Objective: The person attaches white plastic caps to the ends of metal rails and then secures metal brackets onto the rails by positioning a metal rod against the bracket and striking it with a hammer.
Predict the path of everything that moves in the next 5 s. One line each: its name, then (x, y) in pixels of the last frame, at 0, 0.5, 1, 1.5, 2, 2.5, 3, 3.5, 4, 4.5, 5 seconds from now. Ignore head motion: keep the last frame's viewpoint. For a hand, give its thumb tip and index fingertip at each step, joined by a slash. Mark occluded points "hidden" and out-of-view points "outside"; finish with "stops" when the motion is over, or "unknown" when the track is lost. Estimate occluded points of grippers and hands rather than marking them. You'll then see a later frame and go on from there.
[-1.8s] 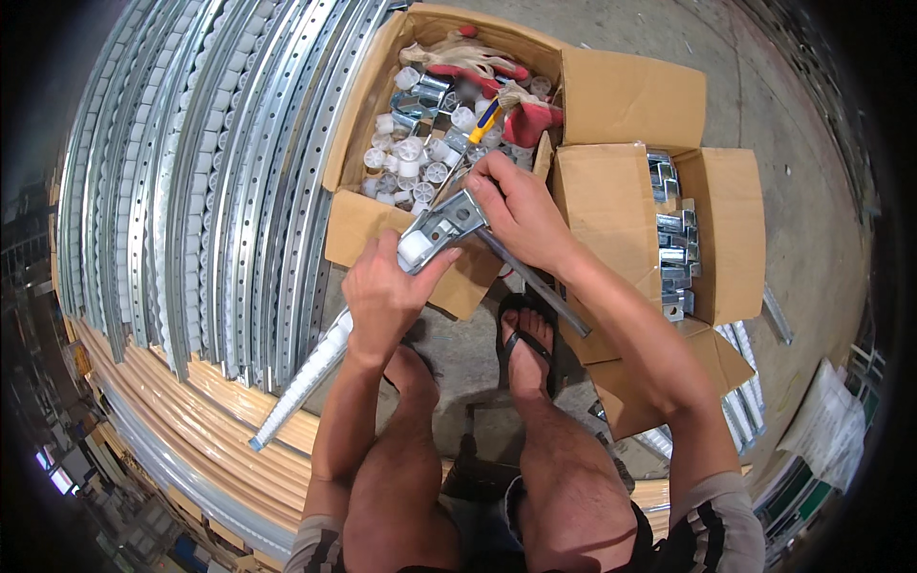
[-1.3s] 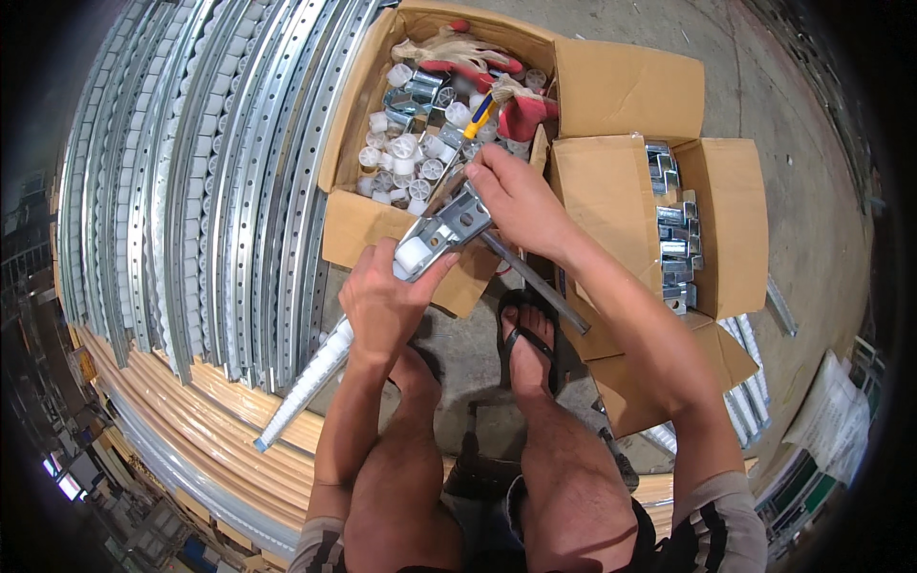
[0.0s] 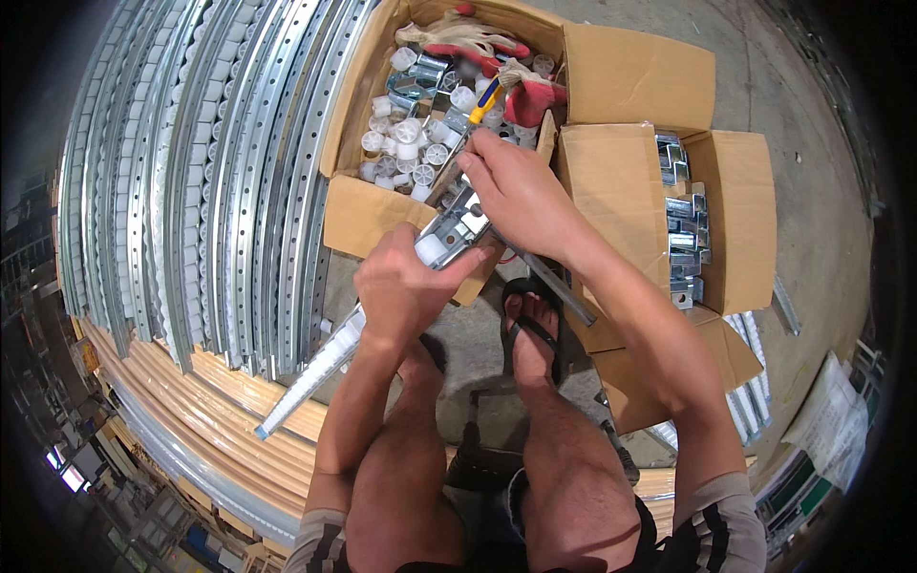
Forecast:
metal rail with white rollers: (357, 321) (354, 323) (361, 317) (362, 314) (347, 302) (321, 292) (319, 293) (319, 294) (320, 293) (325, 289) (346, 295)
hammer with steel handle: (530, 261) (530, 261) (530, 261) (530, 261) (530, 261) (541, 166) (580, 121) (578, 132) (573, 154) (593, 167) (558, 221)
galvanized metal end bracket: (467, 216) (464, 216) (467, 215) (469, 210) (460, 176) (426, 150) (427, 150) (427, 155) (427, 159) (435, 159) (464, 168)
left hand: (477, 256)/(419, 254) (480, 250)/(418, 253) (486, 245)/(440, 204) (488, 246)/(453, 208) (463, 225)/(427, 188) (433, 203)/(392, 165) (431, 204)/(391, 166) (432, 208)/(392, 166) (430, 210)/(395, 168) (426, 214)/(392, 176) (443, 216)/(417, 181)
right hand: (463, 157)/(476, 164) (469, 160)/(484, 168) (470, 160)/(486, 169) (473, 160)/(486, 168) (513, 187)/(522, 183) (583, 213)/(582, 218) (619, 186)/(609, 187) (612, 199)/(601, 193) (602, 219)/(589, 198) (608, 235)/(598, 215) (586, 247)/(572, 238)

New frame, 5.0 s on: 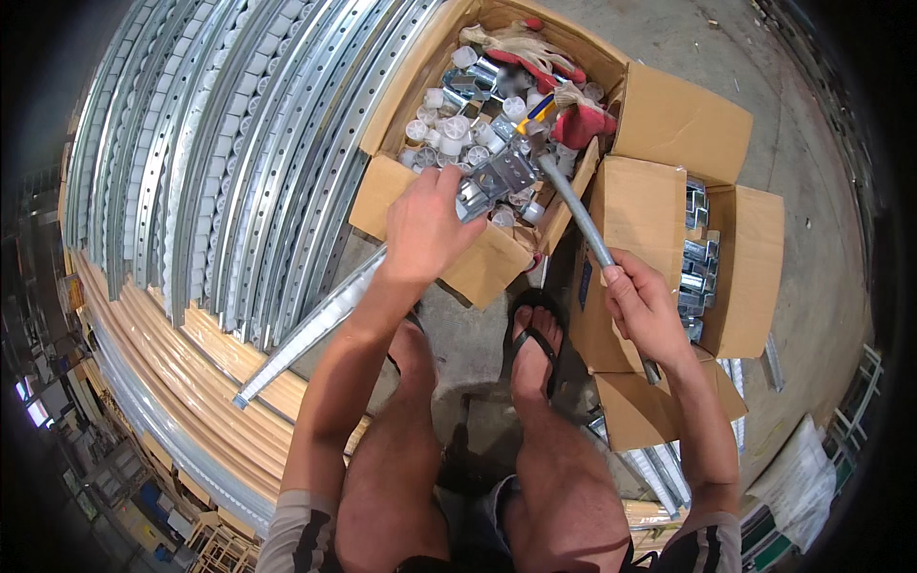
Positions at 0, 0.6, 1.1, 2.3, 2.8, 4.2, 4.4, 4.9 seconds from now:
metal rail with white rollers: (364, 276) (367, 286) (363, 271) (398, 315) (394, 320) (390, 324) (395, 347) (379, 344)
hammer with steel handle: (593, 241) (618, 240) (629, 227) (591, 175) (498, 129) (615, 129) (627, 120) (646, 182)
galvanized metal end bracket: (503, 175) (506, 181) (485, 123) (484, 173) (484, 179) (485, 179) (516, 198) (515, 203)
left hand: (474, 217)/(456, 178) (355, 318)/(325, 290) (340, 336)/(342, 302) (374, 363)/(389, 361) (377, 356)/(386, 362) (389, 363)/(371, 349) (393, 370)/(376, 353) (373, 373)/(359, 350)
right hand: (608, 269)/(594, 259) (626, 261)/(606, 259) (631, 256)/(618, 244) (574, 191)/(584, 201) (473, 168)/(488, 133) (619, 165)/(615, 143) (635, 157)/(629, 132) (658, 207)/(652, 176)

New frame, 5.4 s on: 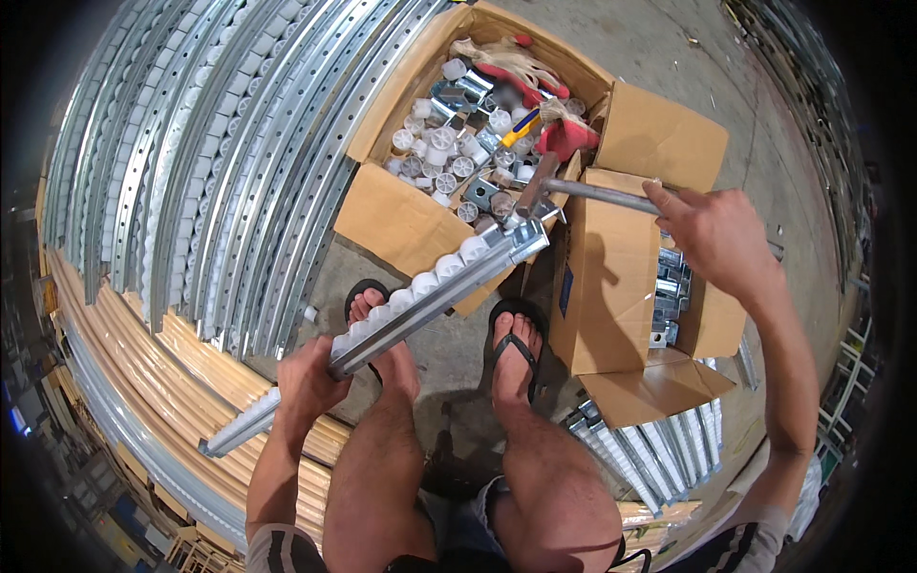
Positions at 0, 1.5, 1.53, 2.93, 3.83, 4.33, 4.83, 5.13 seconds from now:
metal rail with white rollers: (358, 345) (364, 337) (364, 337) (355, 336) (350, 328) (349, 338) (345, 332) (359, 315)
hammer with steel handle: (652, 208) (629, 271) (631, 272) (631, 279) (655, 249) (652, 248) (635, 269) (613, 234)
galvanized metal end bracket: (524, 235) (527, 218) (527, 219) (518, 239) (510, 230) (515, 251) (500, 230) (517, 200)
left hand: (343, 368)/(334, 345) (346, 367)/(338, 340) (345, 367)/(337, 339) (337, 356)/(329, 335) (330, 348)/(322, 326) (335, 354)/(325, 336) (325, 357)/(313, 330) (336, 357)/(326, 326)
right hand: (672, 226)/(662, 190) (647, 288)/(649, 264) (639, 300)/(640, 275) (645, 298)/(643, 270) (649, 288)/(652, 259) (653, 269)/(660, 244) (641, 289)/(641, 263) (619, 251)/(626, 227)

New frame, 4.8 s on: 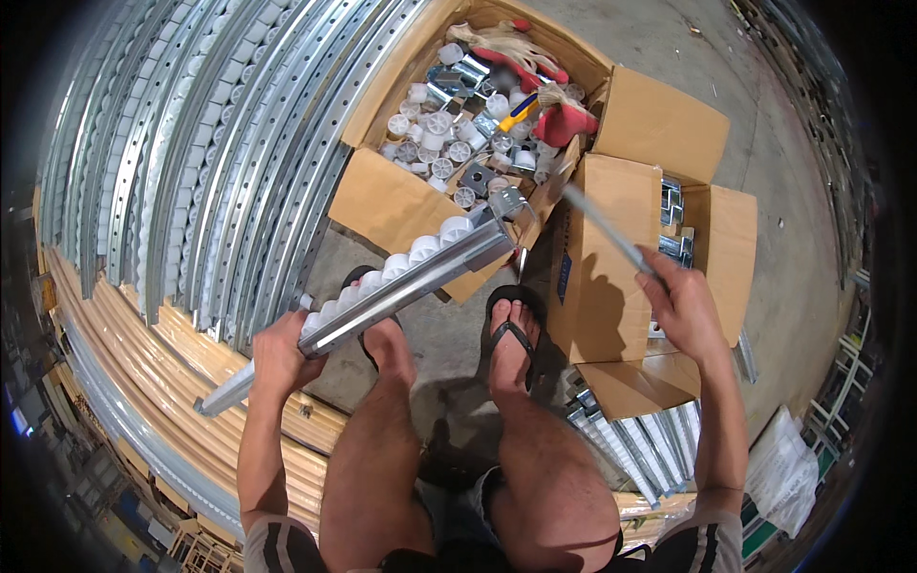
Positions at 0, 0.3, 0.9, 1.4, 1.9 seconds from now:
metal rail with white rollers: (341, 322) (355, 305) (293, 353) (679, 389) (702, 464)
hammer with steel handle: (635, 256) (612, 221) (502, 192) stops
galvanized metal end bracket: (497, 218) (514, 187) (691, 429) (619, 523) (581, 486)
left hand: (321, 349)/(310, 321) (333, 348)/(322, 317) (522, 399)/(541, 387) (609, 496)/(711, 510) (363, 409)/(315, 327)
right hand: (641, 277)/(641, 251) (619, 238)/(626, 214) (647, 443)/(691, 370) (622, 488)/(641, 463) (659, 465)/(659, 461)

